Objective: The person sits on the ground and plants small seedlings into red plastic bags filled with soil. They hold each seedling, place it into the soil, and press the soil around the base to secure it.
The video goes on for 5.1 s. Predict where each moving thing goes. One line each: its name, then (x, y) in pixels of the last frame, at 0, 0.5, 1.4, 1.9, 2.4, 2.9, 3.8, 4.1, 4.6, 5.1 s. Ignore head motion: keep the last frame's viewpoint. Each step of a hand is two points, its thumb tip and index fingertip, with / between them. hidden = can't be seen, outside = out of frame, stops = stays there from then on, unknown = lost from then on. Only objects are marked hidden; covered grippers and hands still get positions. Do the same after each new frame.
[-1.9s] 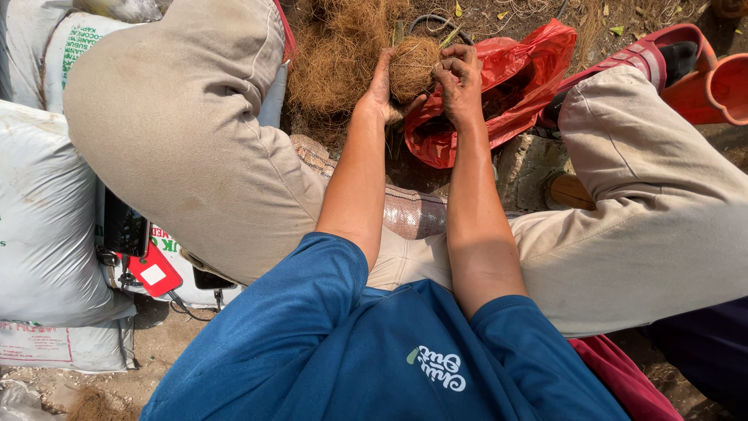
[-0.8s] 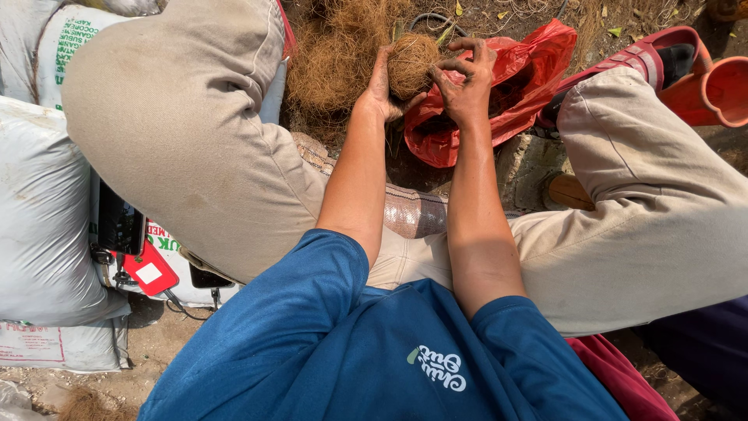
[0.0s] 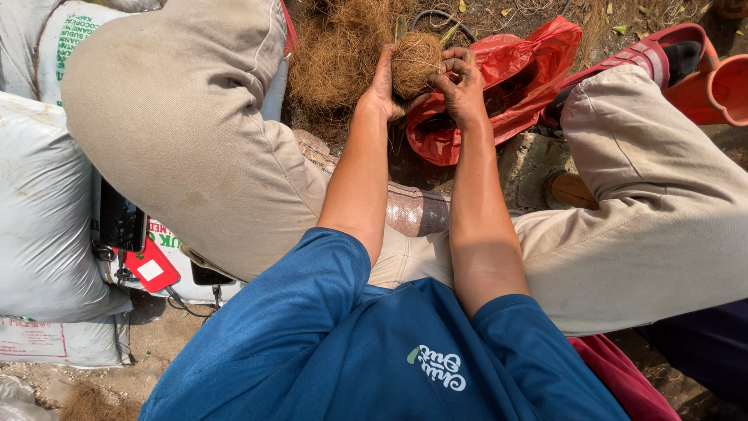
left hand: (391, 40)/(418, 58) (388, 40)/(415, 58) (386, 39)/(414, 53) (387, 38)/(411, 54) (387, 39)/(414, 58) (389, 41)/(415, 59) (392, 35)/(421, 47) (388, 37)/(411, 42) stops
right hand: (432, 80)/(439, 77) (439, 73)/(442, 72) (444, 67)/(444, 60) (450, 64)/(450, 64) (455, 59)/(452, 66) (457, 55)/(450, 65) (459, 58)/(461, 59) (450, 64)/(458, 50) (458, 60)/(459, 58) (462, 62)/(461, 61)

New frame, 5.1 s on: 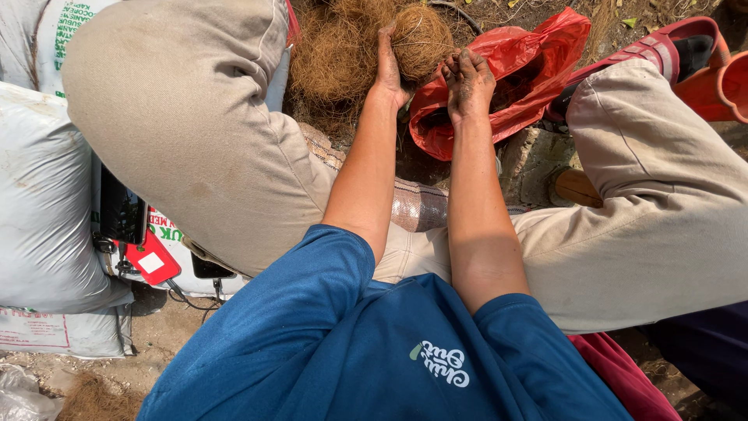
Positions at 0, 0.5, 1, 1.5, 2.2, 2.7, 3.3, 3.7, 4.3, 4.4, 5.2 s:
coconut fiber ball with plant: (422, 42) (421, 44) (418, 39) (442, 32) (472, 54) (468, 53) (471, 54) (471, 52) (475, 51) (477, 47) outside
left hand: (383, 29)/(413, 33) (391, 31)/(400, 23) (396, 33)/(400, 23) (454, 49)/(406, 21) (473, 31)/(454, 26) (460, 24)/(454, 21) (459, 22)/(457, 21) (453, 12)/(443, 2) (464, 30)/(470, 17) (457, 23)/(463, 11) outside
right hand: (466, 54)/(465, 54) (462, 53)/(462, 53) (460, 52)/(457, 54) (480, 50)/(482, 37) (497, 56)/(482, 41) (497, 55)/(479, 36) (502, 57)/(476, 37) (506, 55)/(481, 35) (507, 51)/(483, 32) (508, 49)/(485, 30) (433, 22)/outside

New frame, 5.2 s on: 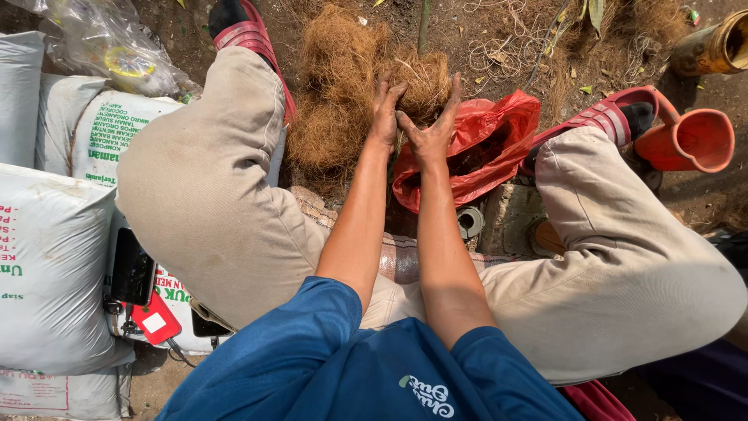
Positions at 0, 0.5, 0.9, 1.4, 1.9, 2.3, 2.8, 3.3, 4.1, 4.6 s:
coconut fiber ball with plant: (422, 82) (449, 71) (465, 51) (459, 55) (466, 60) (461, 58) (460, 56) (459, 53) (375, 22) (380, 25)
left hand: (401, 89)/(391, 71) (410, 69)/(398, 52) (399, 92)/(393, 83) (397, 106)/(393, 95) (397, 109)/(394, 97) (396, 109)/(395, 96) (394, 108)/(391, 96) (390, 109)/(388, 99) (388, 116)/(385, 107) (381, 108)/(381, 102)
right hand: (397, 113)/(459, 74) (428, 79)/(479, 67) (443, 56)/(491, 50) (441, 61)/(486, 53) (446, 59)/(494, 54) (437, 59)/(488, 51) (439, 55)/(486, 50) (439, 53)/(483, 49) (360, 36)/outside (401, 7)/outside

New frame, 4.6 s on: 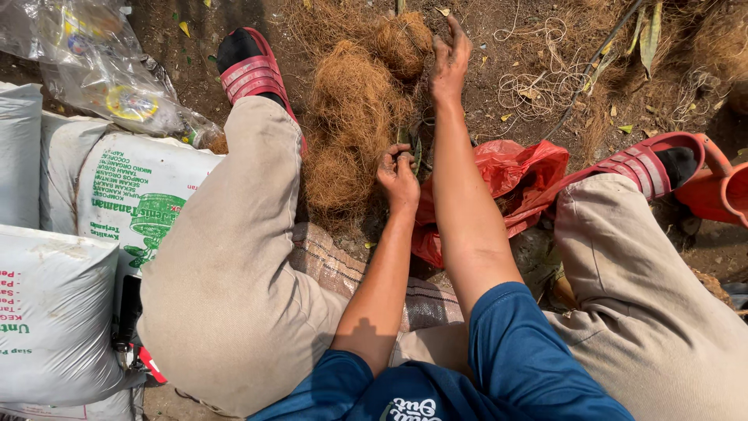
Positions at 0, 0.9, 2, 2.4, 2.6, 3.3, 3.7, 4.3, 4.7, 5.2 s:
long-leaf snake plant seedling: hidden (424, 151) (415, 159) (434, 146) (440, 148) (424, 142) (475, 149) (450, 154) (455, 153) (443, 156)
red plastic bag of soil: (499, 193) (499, 193) (499, 193) (499, 193) (499, 193) (502, 207) (507, 202) (494, 215) (490, 240) (490, 240)
left hand: (403, 153)/(404, 147) (399, 172)/(404, 162) (397, 171)/(404, 162) (399, 162)/(413, 161) (406, 163)/(415, 163) (413, 172)/(406, 169) (463, 189)/(468, 186) (443, 194)/(439, 184) (446, 197)/(437, 186) (450, 189)/(436, 184)
right hand: (432, 38)/(448, 20) (403, 168)/(407, 161) (422, 157)/(423, 150) (456, 140)/(460, 131) (466, 138)/(472, 129) (467, 194)/(500, 199) (481, 174)/(488, 152) (484, 206)/(494, 203) (487, 204)/(491, 202) (502, 198)/(500, 199)

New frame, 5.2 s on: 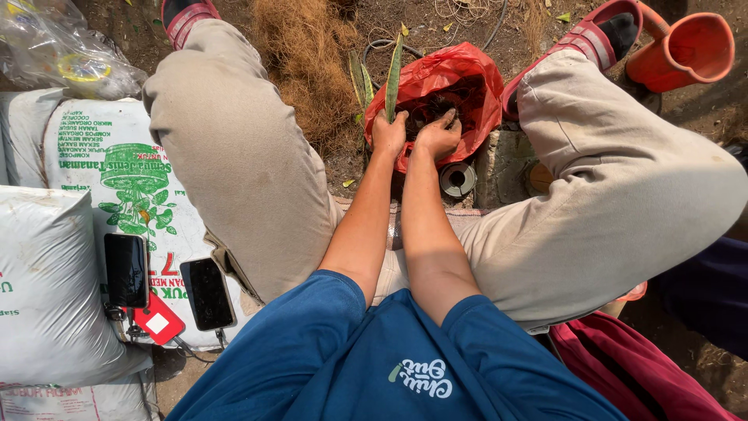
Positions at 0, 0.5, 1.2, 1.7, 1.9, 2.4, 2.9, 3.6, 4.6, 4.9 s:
long-leaf snake plant seedling: (393, 82) (392, 79) (402, 58) (427, 43) (437, 40) (443, 44) (436, 48) (424, 39) (438, 26) (442, 25)
clump of dark soil: hidden (448, 112) (430, 90) (420, 94) (421, 93) (429, 98) (426, 99) (424, 96) (433, 80) (431, 80)
left hand: (405, 110)/(394, 116) (384, 101)/(388, 109) (395, 90)/(395, 83) (399, 82)/(416, 85) (392, 73)/(404, 68) (418, 82)/(420, 81) (418, 85)/(420, 79) (420, 92)/(416, 81) (431, 96)/(427, 77) (428, 85)/(426, 70)
right hand: (452, 107)/(454, 116) (442, 106)/(448, 103) (432, 106)/(444, 79) (432, 99)/(437, 84) (431, 100)/(439, 86) (431, 102)/(441, 83) (431, 106)/(437, 88) (435, 96)/(451, 71) (460, 56)/(435, 69) (456, 59)/(447, 53)

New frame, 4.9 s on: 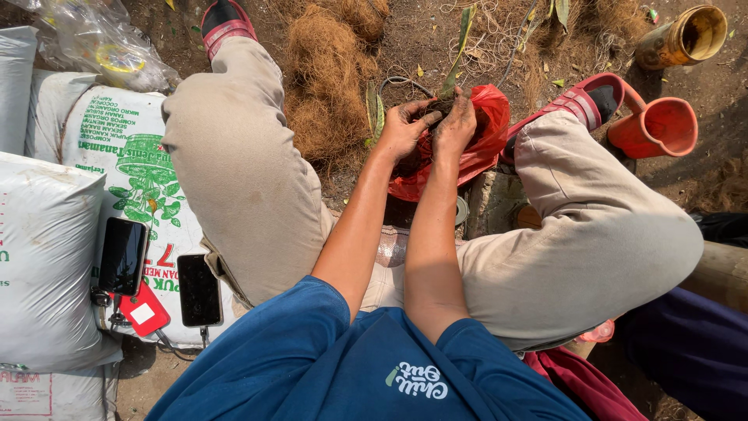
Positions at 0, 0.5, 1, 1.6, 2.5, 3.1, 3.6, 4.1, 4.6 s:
long-leaf snake plant seedling: (455, 64) (416, 58) (434, 53) (446, 62) (456, 66) (464, 77) (472, 83) (460, 68) (444, 65)
clump of dark soil: (439, 111) (427, 99) (420, 100) (423, 106) (421, 109) (428, 117) (431, 116) (429, 111) (419, 105)
left hand: (437, 115)/(436, 101) (422, 100)/(419, 89) (418, 98)/(398, 88) (424, 99)/(429, 83) (417, 103)/(371, 71) (424, 112)/(387, 69) (427, 115)/(393, 71) (425, 116)/(389, 83) (420, 110)/(411, 100)
right hand: (464, 95)/(455, 89) (447, 97)/(454, 90) (430, 98)/(428, 104) (429, 100)/(420, 108) (428, 100)/(424, 116) (438, 96)/(436, 96) (435, 103)/(437, 92) (448, 97)/(440, 93) (430, 105)/(436, 99)

